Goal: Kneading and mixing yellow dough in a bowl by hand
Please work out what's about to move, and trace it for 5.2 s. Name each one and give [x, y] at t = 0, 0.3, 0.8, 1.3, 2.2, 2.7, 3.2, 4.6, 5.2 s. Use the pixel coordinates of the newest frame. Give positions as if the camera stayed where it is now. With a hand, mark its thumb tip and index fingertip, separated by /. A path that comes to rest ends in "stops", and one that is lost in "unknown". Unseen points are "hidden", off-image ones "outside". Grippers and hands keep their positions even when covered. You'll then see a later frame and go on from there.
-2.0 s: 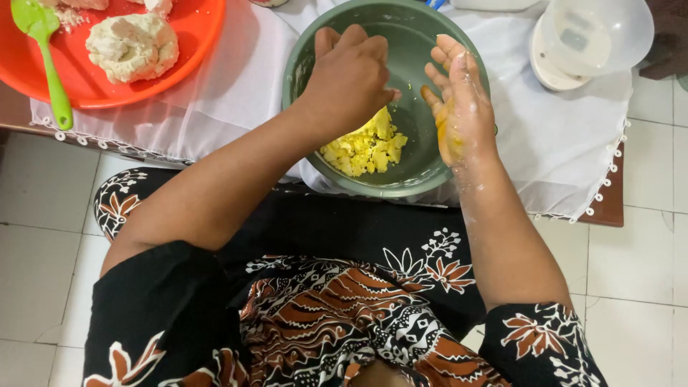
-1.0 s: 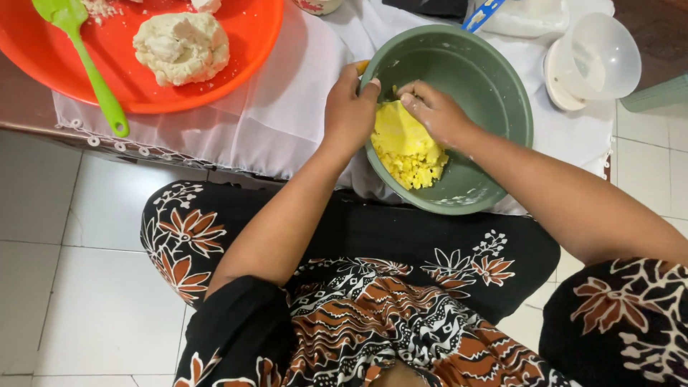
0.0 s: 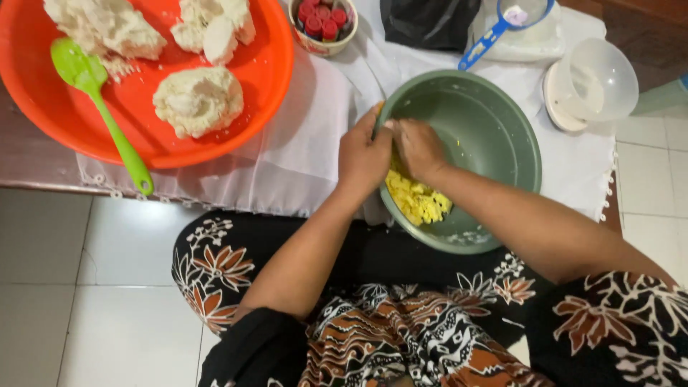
green plastic mixing bowl: [458, 162] [458, 157] [448, 153] [458, 146] [449, 152] [454, 145] [451, 157] [451, 145] [448, 139]
yellow dough: [415, 191] [423, 188] [426, 182] [422, 179] [411, 202] [417, 173] [409, 215] [427, 186] [416, 171]
left hand: [391, 128]/[383, 107] [382, 128]/[377, 102] [384, 128]/[378, 105] [392, 135]/[378, 110] [379, 148]/[375, 115] [379, 133]/[373, 105] [385, 141]/[376, 118] [384, 146]/[375, 118] [375, 128]/[368, 101]
right hand: [396, 128]/[395, 139] [406, 147]/[403, 134] [390, 190]/[393, 176] [392, 137]/[403, 143] [376, 153]/[375, 143] [395, 96]/[403, 130] [399, 203]/[413, 192] [390, 180]/[394, 176] [402, 130]/[407, 127]

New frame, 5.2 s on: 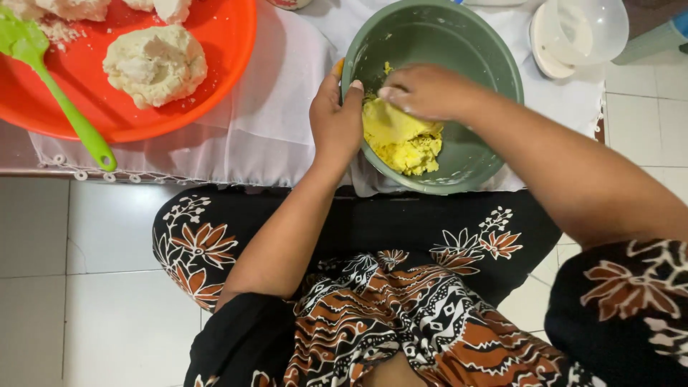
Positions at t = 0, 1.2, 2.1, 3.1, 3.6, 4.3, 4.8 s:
green plastic mixing bowl: [432, 97] [436, 101] [423, 96] [458, 70] [462, 48] [433, 71] [426, 98]
yellow dough: [402, 135] [400, 160] [398, 162] [391, 107] [392, 86] [398, 116] [409, 171]
left hand: [355, 91]/[347, 62] [364, 97]/[347, 72] [352, 100]/[339, 74] [367, 98]/[361, 44] [381, 96]/[365, 68] [360, 66]/[353, 49] [365, 77]/[362, 70]
right hand: [386, 94]/[392, 91] [367, 109]/[377, 115] [356, 144]/[380, 138] [408, 67]/[410, 83] [422, 46]/[418, 56] [395, 97]/[401, 70] [378, 124]/[360, 126]

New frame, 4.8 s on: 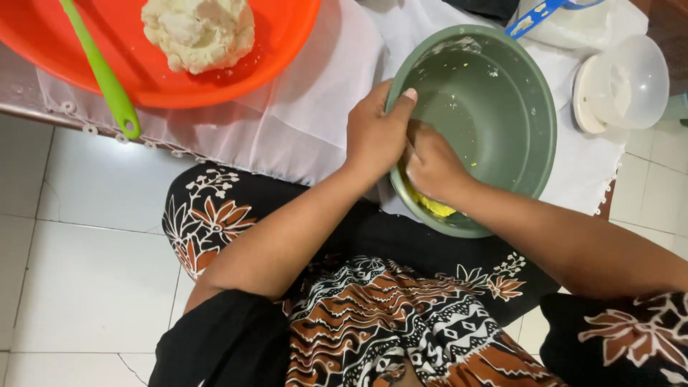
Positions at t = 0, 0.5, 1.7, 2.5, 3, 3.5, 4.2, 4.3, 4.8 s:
green plastic mixing bowl: [471, 131] [470, 144] [468, 137] [463, 151] [476, 135] [462, 138] [462, 123] [460, 126] [451, 131]
yellow dough: [431, 200] [424, 195] [422, 197] [423, 172] [416, 171] [411, 169] [406, 158] [418, 152] [401, 182]
left hand: [413, 94]/[407, 83] [414, 108]/[410, 99] [409, 116]/[390, 94] [398, 134]/[389, 105] [404, 139]/[396, 111] [385, 115]/[381, 86] [386, 108]/[378, 79] [385, 105]/[376, 76] [376, 114]/[371, 84]
right hand: [410, 144]/[388, 141] [401, 116]/[397, 134] [384, 149]/[400, 149] [392, 186]/[399, 176] [385, 138]/[400, 129] [415, 131]/[398, 119] [388, 93]/[396, 109] [406, 65]/[406, 116] [398, 201]/[402, 149]

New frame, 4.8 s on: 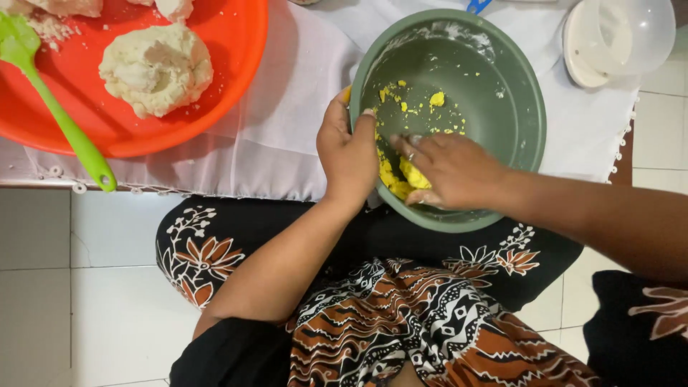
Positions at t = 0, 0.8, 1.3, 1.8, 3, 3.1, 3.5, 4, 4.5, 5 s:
green plastic mixing bowl: [447, 120] [453, 110] [463, 129] [458, 123] [454, 114] [456, 117] [460, 109] [493, 120] [466, 105] [472, 98]
yellow dough: [409, 175] [418, 143] [423, 193] [417, 162] [406, 147] [414, 137] [414, 137] [414, 137] [414, 137] [410, 117]
left hand: [365, 116]/[355, 85] [368, 106]/[355, 74] [383, 120]/[383, 83] [376, 98]/[372, 70] [366, 92]/[356, 62] [370, 90]/[361, 59] [387, 66]/[367, 42] [408, 119]/[418, 61] [392, 76]/[368, 38] [384, 81]/[381, 55]
right hand: [406, 198]/[402, 142] [403, 122]/[405, 90] [376, 147]/[376, 127] [385, 82]/[388, 114] [394, 130]/[389, 104] [444, 117]/[444, 108] [473, 137]/[468, 120] [496, 123]/[497, 117] [494, 120]/[496, 116] [412, 79]/[418, 44]

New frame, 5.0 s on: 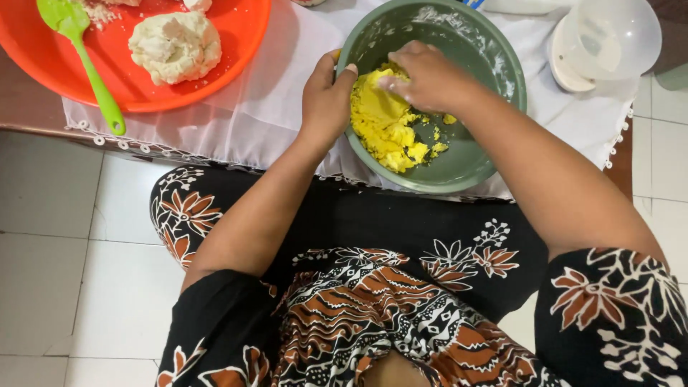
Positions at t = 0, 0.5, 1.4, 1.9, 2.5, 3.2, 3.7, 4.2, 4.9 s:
green plastic mixing bowl: [431, 94] [413, 92] [423, 105] [418, 113] [423, 90] [420, 104] stops
yellow dough: [387, 119] [380, 126] [392, 140] [385, 162] [400, 151] [393, 156] [393, 162] [406, 156] [397, 162]
left hand: [350, 73]/[352, 54] [338, 72]/[338, 55] [347, 87]/[350, 66] [345, 92]/[347, 74] [347, 81]/[348, 62] [348, 81]/[346, 66] [351, 82]/[345, 69] [346, 80]/[348, 62] [348, 88]/[342, 72]
right hand: [385, 82]/[394, 54] [361, 83]/[365, 91] [372, 73]/[375, 96] [386, 162]/[384, 131] [367, 129]/[377, 121] [367, 108]/[360, 108] [355, 93]/[361, 108] [386, 119]/[384, 117] [354, 121]/[372, 128]

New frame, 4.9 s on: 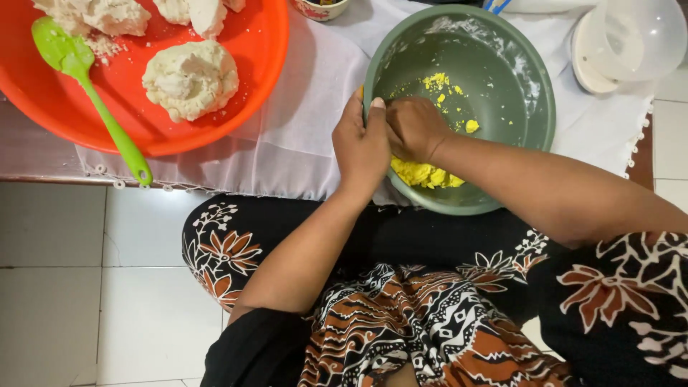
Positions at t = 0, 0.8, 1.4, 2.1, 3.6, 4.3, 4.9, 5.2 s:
green plastic mixing bowl: [460, 110] [453, 119] [486, 107] [488, 87] [446, 96] [443, 123] [452, 99] [441, 103]
yellow dough: [424, 166] [428, 143] [426, 143] [433, 120] [418, 148] [413, 179] [424, 138] [401, 156]
left hand: [380, 103]/[369, 83] [377, 118]/[365, 97] [403, 126]/[399, 67] [397, 136]/[380, 108] [370, 86]/[369, 63] [378, 107]/[370, 75] [374, 83]/[365, 51] [362, 94]/[360, 64]
right hand: [378, 128]/[396, 132] [382, 178]/[403, 168] [393, 105]/[412, 108] [447, 62]/[449, 77] [380, 83]/[385, 90] [378, 130]/[382, 118] [412, 85]/[413, 79] [400, 134]/[408, 141]

